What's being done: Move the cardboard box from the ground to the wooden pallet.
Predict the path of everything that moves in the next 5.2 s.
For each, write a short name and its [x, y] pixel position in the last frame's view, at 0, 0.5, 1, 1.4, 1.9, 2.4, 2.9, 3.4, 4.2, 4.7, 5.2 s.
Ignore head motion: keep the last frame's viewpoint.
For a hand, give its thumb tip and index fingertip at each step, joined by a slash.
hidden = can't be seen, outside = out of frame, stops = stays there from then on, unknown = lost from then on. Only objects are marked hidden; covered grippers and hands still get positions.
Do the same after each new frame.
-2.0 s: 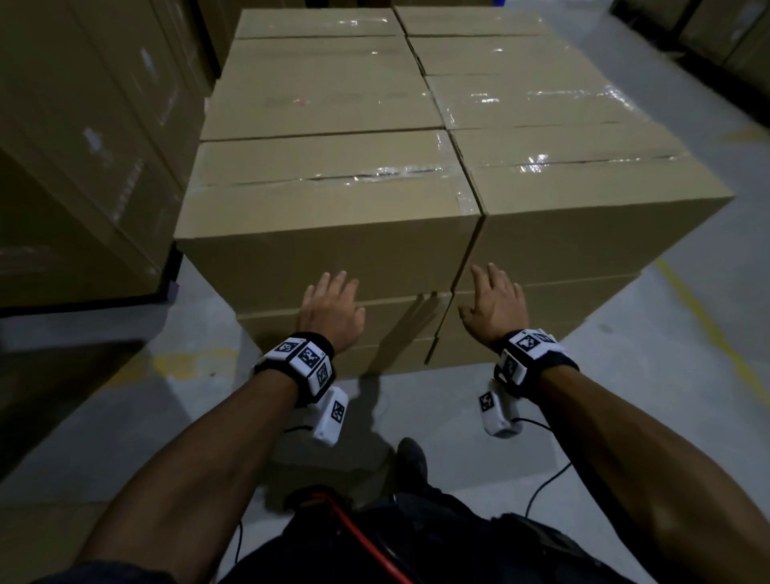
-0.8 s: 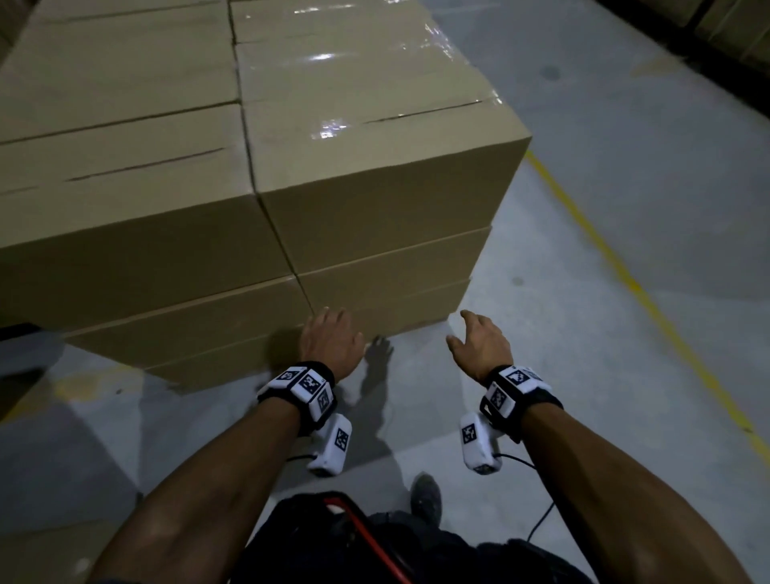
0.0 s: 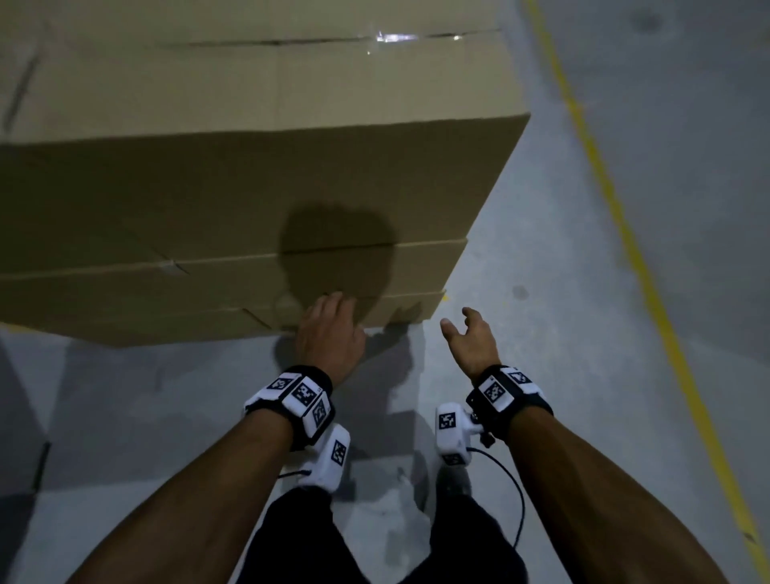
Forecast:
left hand: [358, 320]/[349, 292] [386, 302]/[373, 275] [383, 286]/[373, 269] [385, 287]/[376, 273] [378, 293]/[375, 276] [400, 319]/[388, 299] [513, 299]/[490, 280] [595, 238]/[579, 220] [569, 53]/[556, 48] [542, 19]/[524, 33] [492, 83]/[470, 96]
right hand: [443, 320]/[466, 309] [425, 292]/[452, 279] [425, 289]/[430, 273] [426, 288]/[430, 272] [424, 282]/[435, 267] [454, 301]/[466, 289] [589, 297]/[592, 276] [660, 233]/[664, 222] [624, 38]/[624, 42] outside [492, 36]/[478, 39]

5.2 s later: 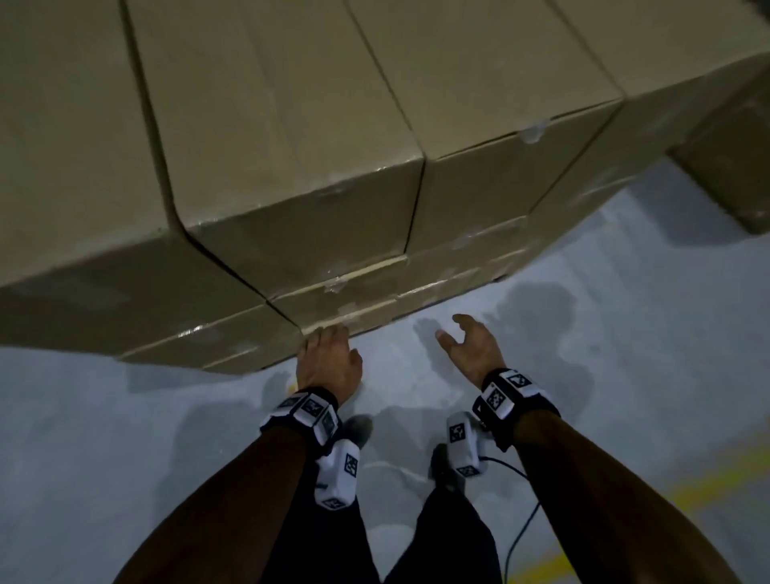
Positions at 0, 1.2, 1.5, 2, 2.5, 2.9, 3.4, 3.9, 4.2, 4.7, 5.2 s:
left hand: [352, 348]/[341, 328] [316, 330]/[294, 333] [317, 328]/[294, 335] [317, 326]/[296, 335] [315, 327]/[295, 335] [320, 331]/[298, 335] [386, 312]/[367, 300] [485, 210]/[450, 176] [465, 168]/[428, 105] [460, 162]/[417, 94] [460, 163]/[415, 96]
right hand: [437, 331]/[455, 318] [386, 304]/[399, 292] [386, 302]/[399, 292] [385, 299]/[400, 291] [383, 301]/[398, 292] [388, 307]/[397, 294] [467, 287]/[472, 263] [561, 211]/[572, 175] [545, 166]/[568, 92] [524, 163]/[538, 69] [522, 155]/[537, 68]

